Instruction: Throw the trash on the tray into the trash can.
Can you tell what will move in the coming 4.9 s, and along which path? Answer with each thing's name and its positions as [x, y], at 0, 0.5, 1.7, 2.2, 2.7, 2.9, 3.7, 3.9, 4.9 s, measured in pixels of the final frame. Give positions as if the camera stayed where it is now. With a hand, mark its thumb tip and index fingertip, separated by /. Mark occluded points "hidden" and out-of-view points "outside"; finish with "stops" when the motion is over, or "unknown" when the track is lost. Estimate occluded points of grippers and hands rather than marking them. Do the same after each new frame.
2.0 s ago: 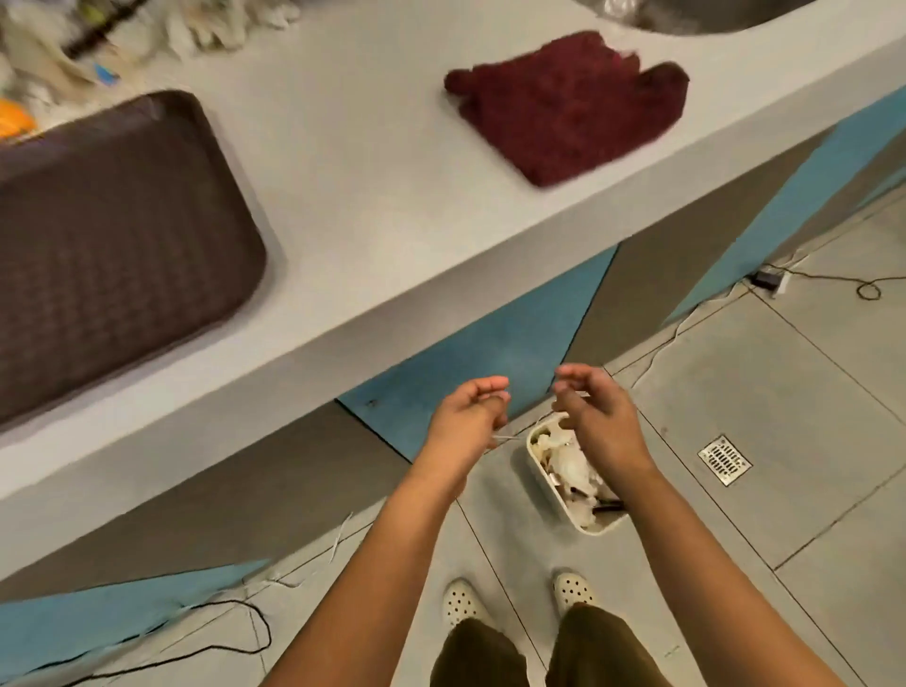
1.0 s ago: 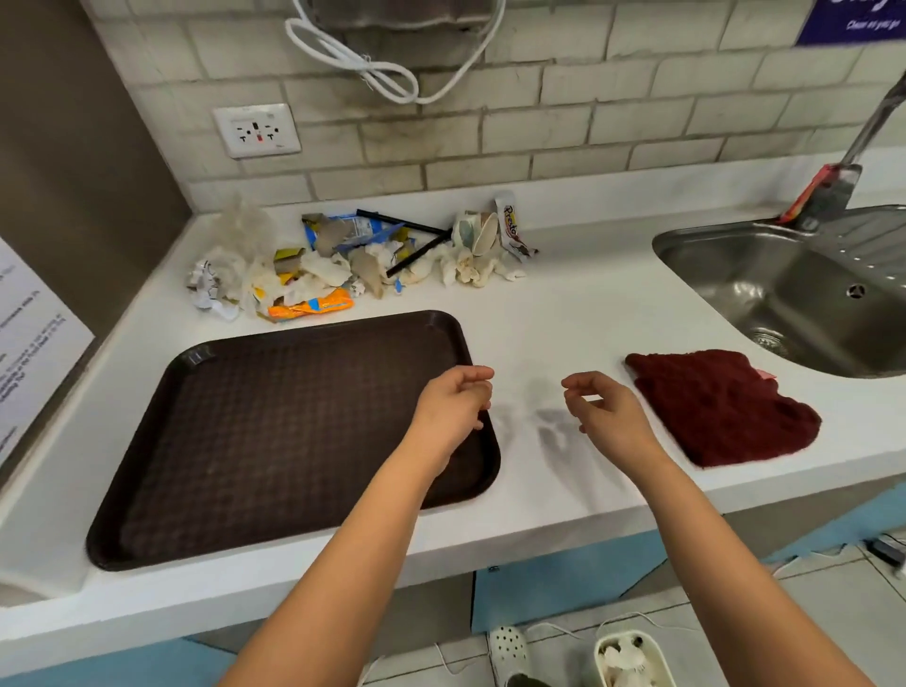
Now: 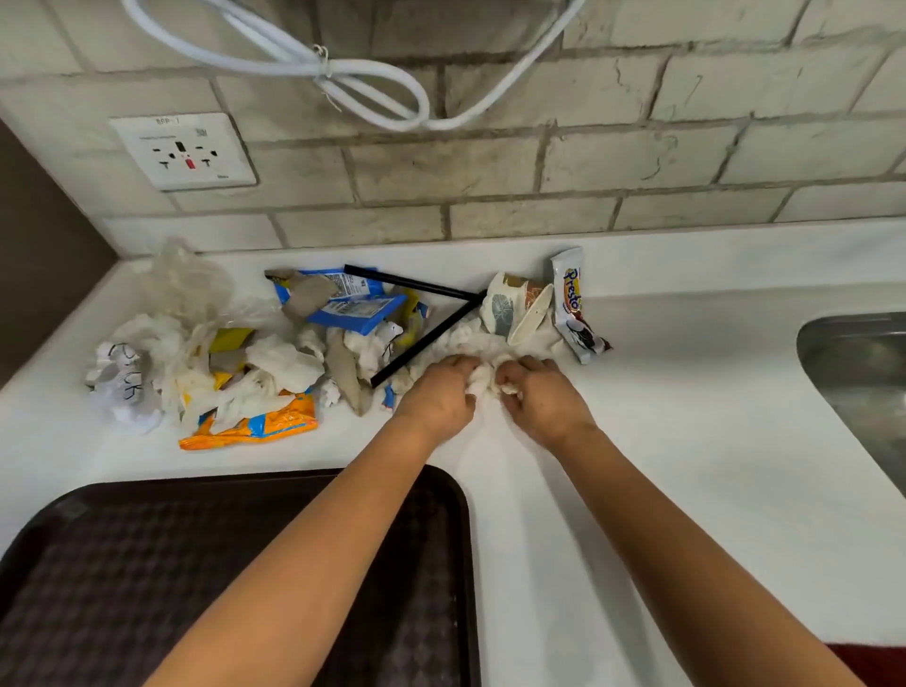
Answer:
long twisted tissue: [486, 377] [500, 383] outside outside outside outside outside outside outside
left hand: [469, 388]/[476, 351] [464, 392]/[454, 375] outside outside outside outside outside outside outside
right hand: [507, 392]/[501, 375] [552, 412]/[538, 389] outside outside outside outside outside outside outside

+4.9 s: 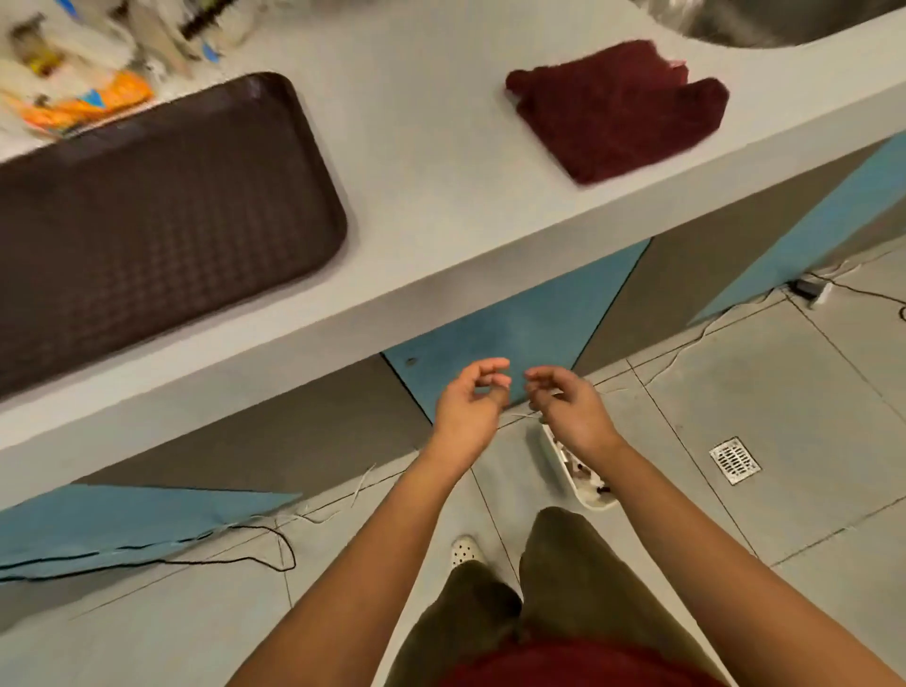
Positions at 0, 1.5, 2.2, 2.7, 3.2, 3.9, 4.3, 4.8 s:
paper cup: outside outside outside outside outside [303, 137] [430, 297] [530, 430]
white Presto wrapper: outside outside outside outside outside [432, 95] [494, 218] [617, 375]
left hand: [504, 384]/[514, 363] outside outside outside outside [260, 130]/[250, 92] [396, 291]/[401, 263] [520, 418]/[515, 409]
right hand: [533, 391]/[519, 374] outside outside outside outside [477, 120]/[483, 120] [542, 233]/[536, 210] [646, 376]/[650, 367]

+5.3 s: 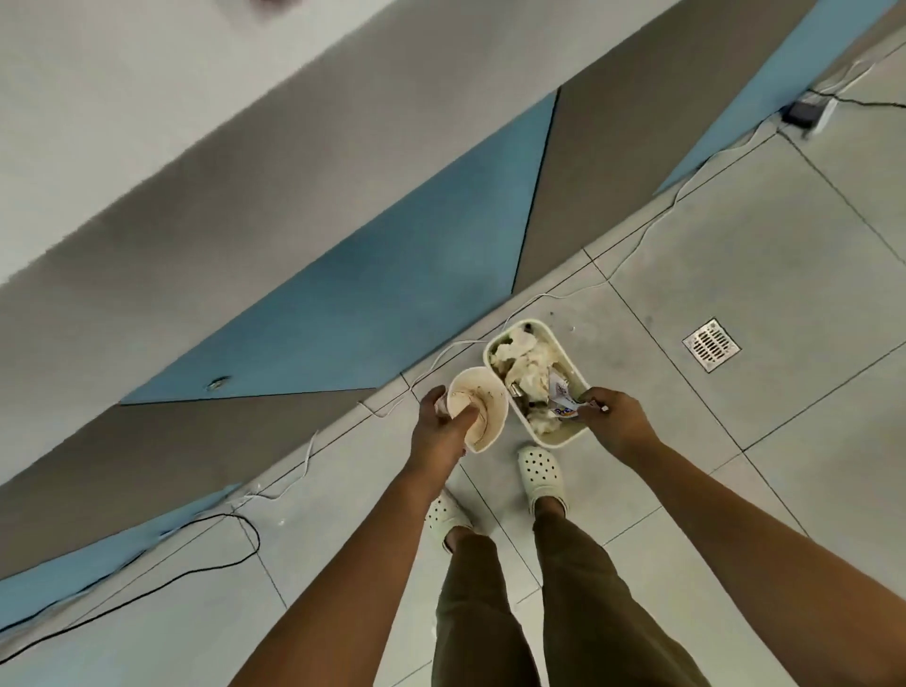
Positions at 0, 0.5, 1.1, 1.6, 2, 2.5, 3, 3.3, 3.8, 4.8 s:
paper cup: [477, 408] [515, 379] [525, 367] [523, 363] stops
left hand: [477, 407]/[451, 386] [519, 381]/[493, 362] [533, 378]/[506, 343] [525, 385]/[515, 351] [490, 392]/[493, 370] [174, 389]/[181, 343] unknown
right hand: [584, 412]/[575, 410] [572, 404]/[559, 391] [548, 420]/[552, 396] [559, 418]/[556, 403] [543, 416]/[533, 402] [330, 407]/[317, 360] outside outside outside outside

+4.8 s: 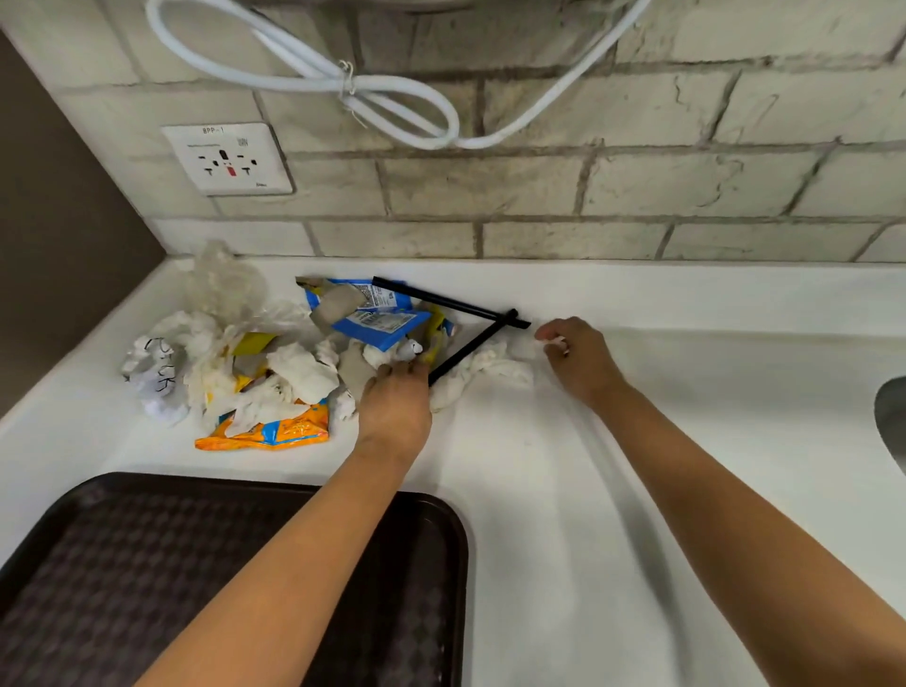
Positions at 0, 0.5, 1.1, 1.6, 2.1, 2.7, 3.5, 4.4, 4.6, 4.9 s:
black straw: [470, 347] [428, 348] [484, 446] outside outside outside outside outside outside outside
crumpled white tissue: [503, 364] [498, 363] [625, 473] outside outside outside outside outside outside outside
left hand: [416, 384]/[416, 355] [374, 404]/[380, 373] [419, 524]/[427, 493] outside outside outside outside outside outside outside
right hand: [551, 347]/[531, 335] [515, 364]/[502, 357] [634, 487]/[625, 478] outside outside outside outside outside outside outside

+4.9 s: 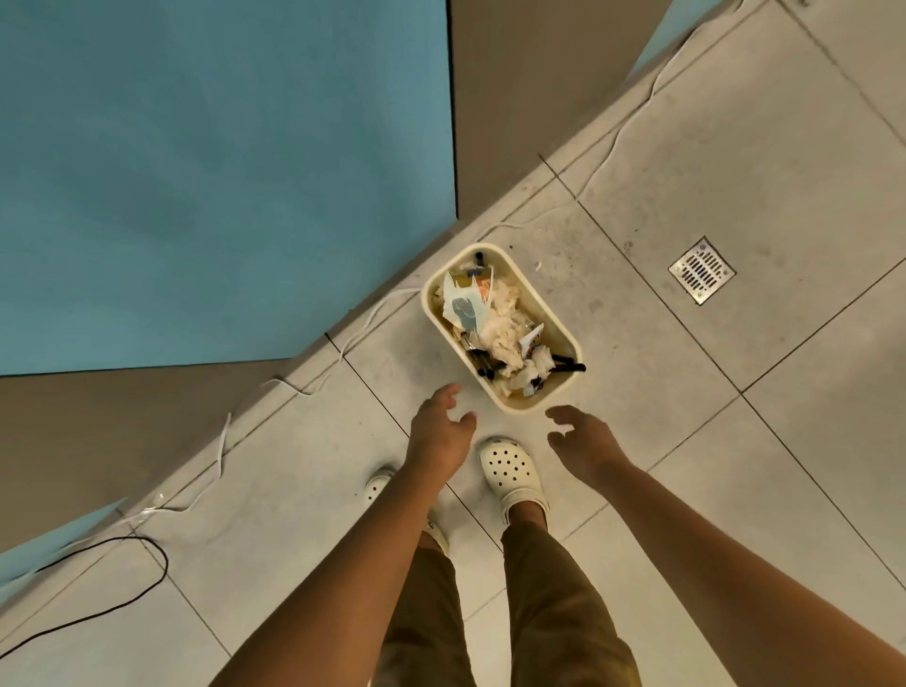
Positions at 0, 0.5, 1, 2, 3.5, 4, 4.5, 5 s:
crumpled stained tissue: hidden hidden hidden hidden hidden hidden [506, 331] [539, 352]
yellow foil-lined wrapper: hidden hidden hidden hidden hidden hidden [179, 479] [440, 370]
left hand: [473, 410]/[459, 382] outside unknown
right hand: [554, 430]/[547, 407] [117, 438]/[36, 385] unknown

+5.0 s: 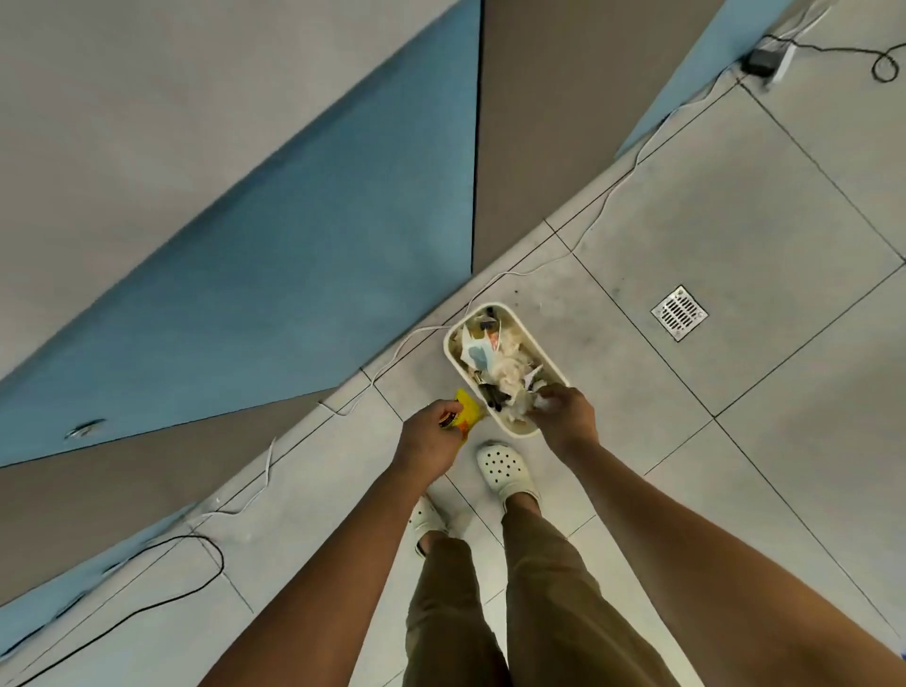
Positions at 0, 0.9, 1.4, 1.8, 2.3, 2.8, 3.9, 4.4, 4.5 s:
yellow foil-lined wrapper: [464, 411] [489, 387] stops
left hand: [465, 426]/[460, 403] [470, 440]/[468, 428] [381, 482]/[394, 451] unknown
right hand: [527, 407]/[534, 400] [537, 420]/[531, 408] [444, 460]/[428, 444] unknown

